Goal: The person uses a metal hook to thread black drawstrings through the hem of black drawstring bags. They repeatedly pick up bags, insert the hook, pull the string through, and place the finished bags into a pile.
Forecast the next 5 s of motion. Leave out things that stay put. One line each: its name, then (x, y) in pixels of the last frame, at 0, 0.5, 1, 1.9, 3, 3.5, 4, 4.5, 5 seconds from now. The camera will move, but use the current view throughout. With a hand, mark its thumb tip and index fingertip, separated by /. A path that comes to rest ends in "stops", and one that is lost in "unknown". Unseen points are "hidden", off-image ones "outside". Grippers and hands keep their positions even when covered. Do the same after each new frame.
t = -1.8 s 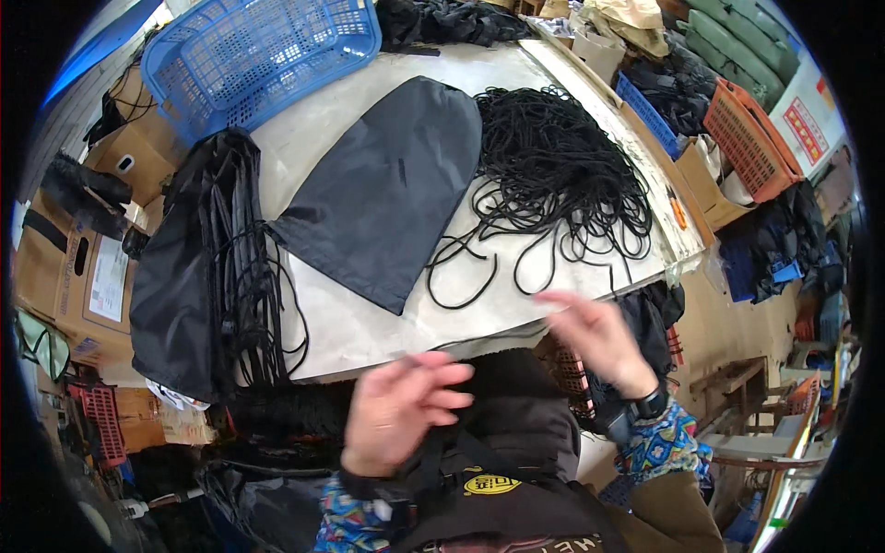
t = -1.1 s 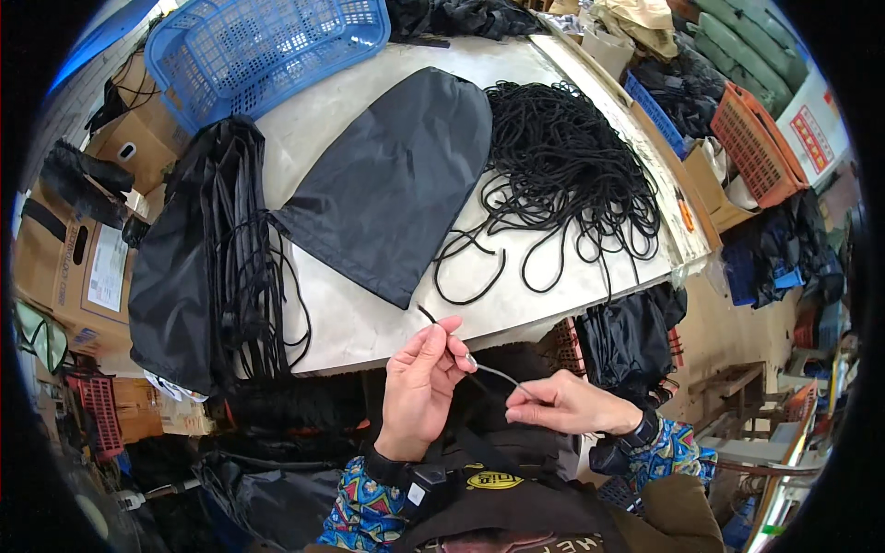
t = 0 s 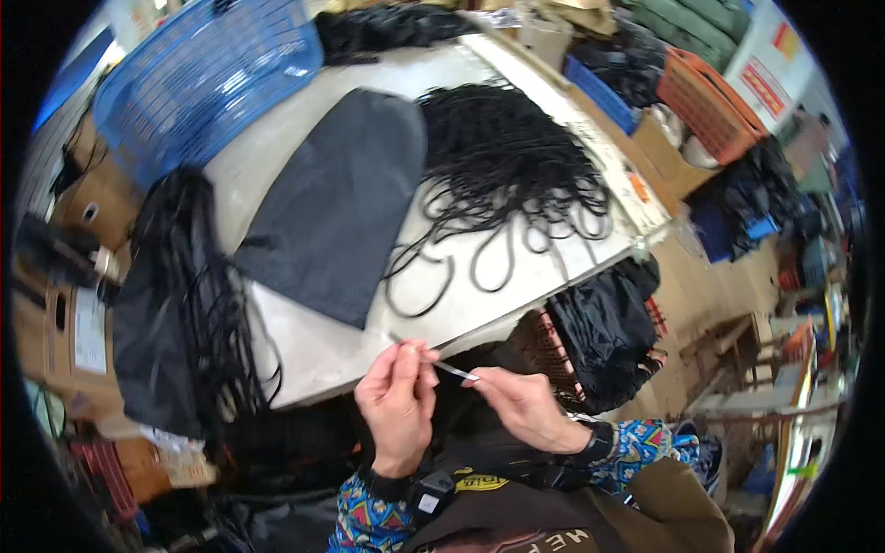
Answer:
metal threading hook: (460, 373) (470, 340) (483, 347) (463, 373) hidden (467, 307) (438, 316) (559, 362) (572, 362)
black drawstring bag: (336, 205) (336, 205) (336, 205) (336, 205) (336, 205) (349, 204) (374, 226) (365, 232) (370, 236)
black drawstring cord: (401, 341) (402, 330) (442, 342) (431, 367) (561, 333) (457, 311) (446, 316) (451, 327) (452, 332)
left hand: (405, 347)/(421, 342) (412, 340)/(413, 339) (432, 358)/(439, 347) (429, 375)/(429, 362) (392, 348)/(385, 341) (388, 297)/(390, 304) (414, 322)/(418, 338) (396, 322)/(401, 332) (435, 331)/(436, 344)
right hand: (479, 388)/(471, 374) (500, 367)/(490, 349) (507, 374)/(494, 353) (497, 387)/(480, 371) (581, 334)/(570, 352) (477, 341)/(472, 336) (447, 337)/(449, 320) (482, 352)/(482, 343) (469, 358)/(462, 347)

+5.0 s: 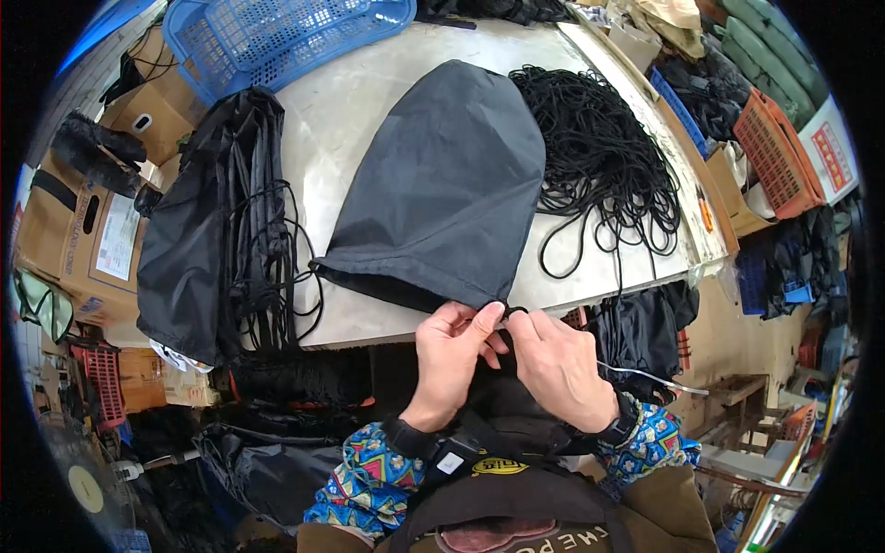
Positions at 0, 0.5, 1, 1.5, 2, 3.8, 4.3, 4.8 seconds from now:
metal threading hook: (622, 371) (585, 325) (554, 326) (549, 310) (560, 325) (791, 378) (616, 242) (522, 212)
black drawstring bag: (442, 191) (460, 194) (481, 183) (463, 178) (504, 180) (473, 147) (461, 144) (450, 144)
black drawstring cord: (512, 310) (414, 268) (322, 228) (317, 255) (331, 252) (713, 335) (568, 269) (511, 294)
left hand: (497, 304)/(493, 318) (539, 309)/(542, 323) (501, 283)/(511, 316) (486, 274)/(496, 307) (475, 259)/(490, 278) (369, 244)/(372, 235) (521, 244)/(529, 228) (479, 283)/(476, 278)
right hand: (521, 341)/(519, 328) (593, 345)/(583, 331) (570, 340)/(569, 330) (559, 324)/(554, 322) (569, 328)/(563, 333) (822, 368)/(825, 361) (626, 237)/(609, 251) (528, 228)/(518, 236)

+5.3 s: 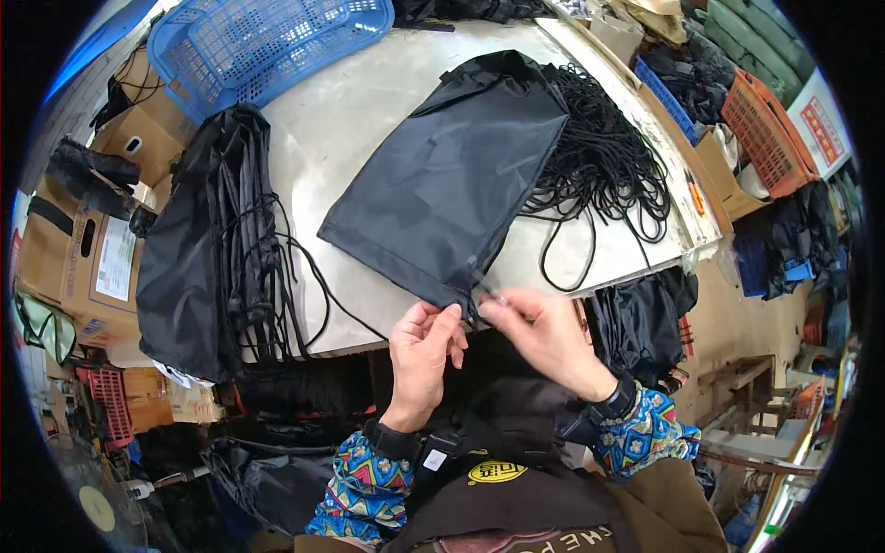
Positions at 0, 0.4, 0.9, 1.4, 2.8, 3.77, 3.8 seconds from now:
metal threading hook: (485, 286) (507, 297) (485, 331) (527, 340) hidden (773, 244) (770, 245)
black drawstring bag: (445, 182) (448, 181) (449, 184) (451, 162) (564, 180) (462, 317) (473, 315)
black drawstring cord: (339, 304) (341, 305) (344, 311) (455, 320) (338, 312) (742, 246) (746, 249)
left hand: (454, 306)/(456, 314) (450, 307)/(455, 314) (451, 308)/(448, 314) (351, 278)/(356, 302) (481, 311)/(481, 295) (365, 308)/(319, 272) (380, 300)/(324, 250)
right hand: (490, 309)/(486, 304) (512, 316)/(509, 300) (510, 348)/(508, 340) (547, 355)/(548, 347) (540, 301)/(537, 280) (848, 240)/(843, 207) (846, 239)/(841, 206)

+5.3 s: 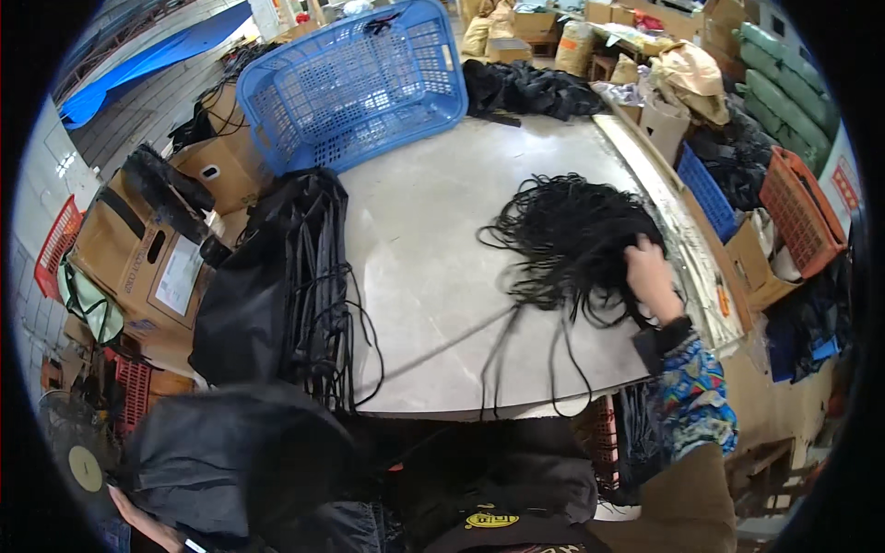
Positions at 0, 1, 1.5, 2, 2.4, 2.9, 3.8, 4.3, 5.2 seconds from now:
metal threading hook: hidden (544, 308) (547, 304) (557, 303) (571, 329) (600, 305) (609, 274) (610, 260) (567, 346)
black drawstring bag: (242, 463) (476, 412) (476, 412) (476, 412) (476, 412) (476, 412) (468, 431) (439, 448) (237, 336)
black drawstring cord: (442, 348) (513, 328) (508, 350) (510, 334) (547, 354) (550, 326) (476, 352) hidden hidden
left hand: (109, 492)/(104, 476) (503, 345)/(500, 324) (489, 372)/(486, 368) (462, 332)/(459, 328) (447, 323)/(442, 324) (551, 341)/(550, 325) (431, 386)/(436, 392) (432, 461)/(432, 429) (287, 286)/(273, 280)
right hand: (633, 260)/(630, 256) (552, 314)/(554, 313) (562, 312)/(560, 306) (555, 329)/(569, 348) (562, 360)/(564, 374) (564, 331)/(558, 344) (601, 292)/(596, 287) (585, 287)/(575, 282) (581, 351)/(576, 353)

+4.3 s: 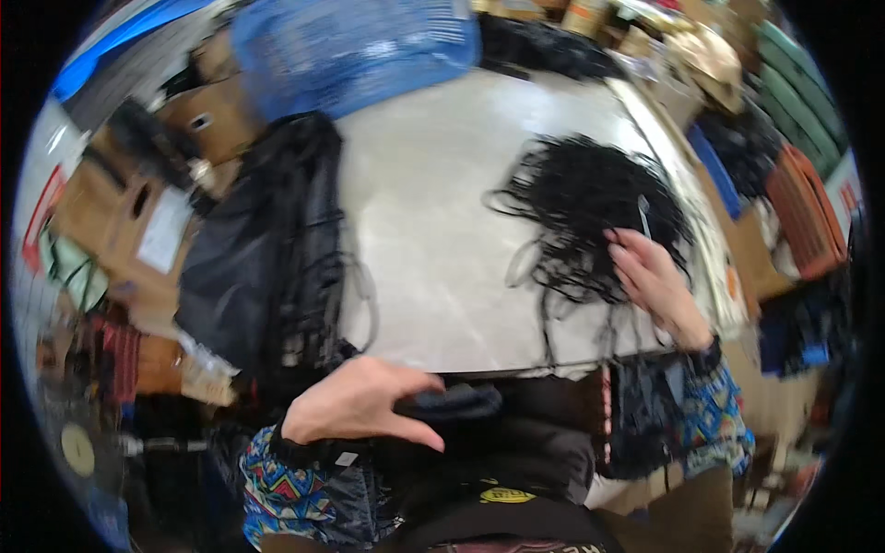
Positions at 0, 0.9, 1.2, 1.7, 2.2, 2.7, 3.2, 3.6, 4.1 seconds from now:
metal threading hook: (646, 225) (588, 311) (598, 320) (593, 321) (591, 321) (587, 308) (595, 290) (561, 308) hidden
black drawstring bag: (449, 415) (233, 280) (238, 273) hidden hidden hidden hidden hidden hidden
stack of black bags: (265, 249) (265, 249) (283, 227) (280, 217) (325, 223) (283, 246) (126, 459) hidden (244, 496)
left hand: (440, 428)/(442, 392) (289, 226)/(274, 219) (314, 148)/(329, 162) (348, 166)/(332, 163) (371, 290)/(366, 275) (327, 248)/(319, 244) unknown
right hand: (618, 250)/(606, 243) (602, 318)/(596, 320) (609, 330)/(607, 327) (605, 328)/(603, 327) (602, 328)/(601, 324) (596, 319)/(596, 315) (598, 301)/(596, 302) (572, 306)/(566, 289) (511, 332)/(500, 305)

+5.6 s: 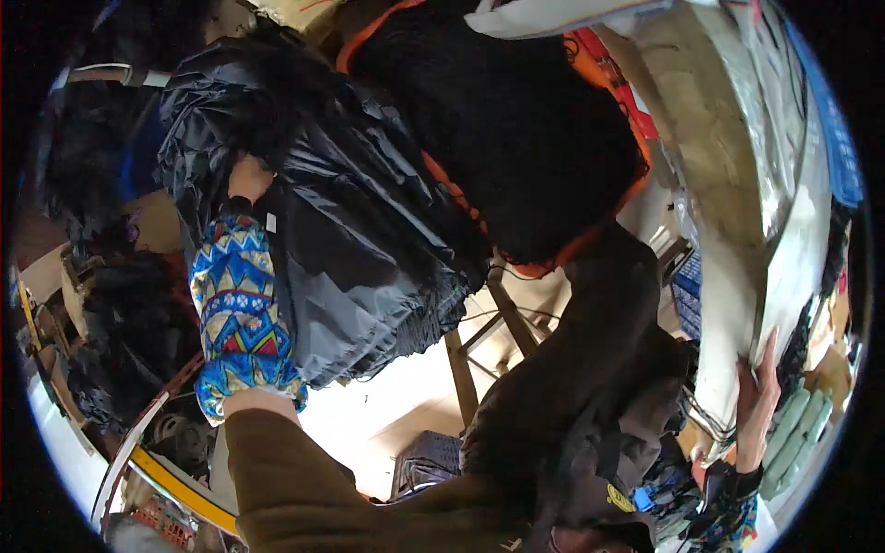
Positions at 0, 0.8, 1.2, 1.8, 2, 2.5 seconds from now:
metal threading hook: hidden (753, 398) (744, 418) (707, 464) (682, 465) (669, 487)
stack of black bags: (318, 214) (367, 281) (367, 281) hidden hidden hidden
left hand: (264, 167)/(262, 155) (383, 396)/(379, 386) (639, 388)/(643, 370) (721, 377)/(736, 367) (732, 361)/(741, 356) (731, 406)/(726, 398)
right hand: (747, 369)/(775, 327) (743, 398)/(751, 373) (745, 430)/(737, 422) (700, 470)/(698, 464) (676, 469)/(673, 466) (666, 488)/(669, 481)

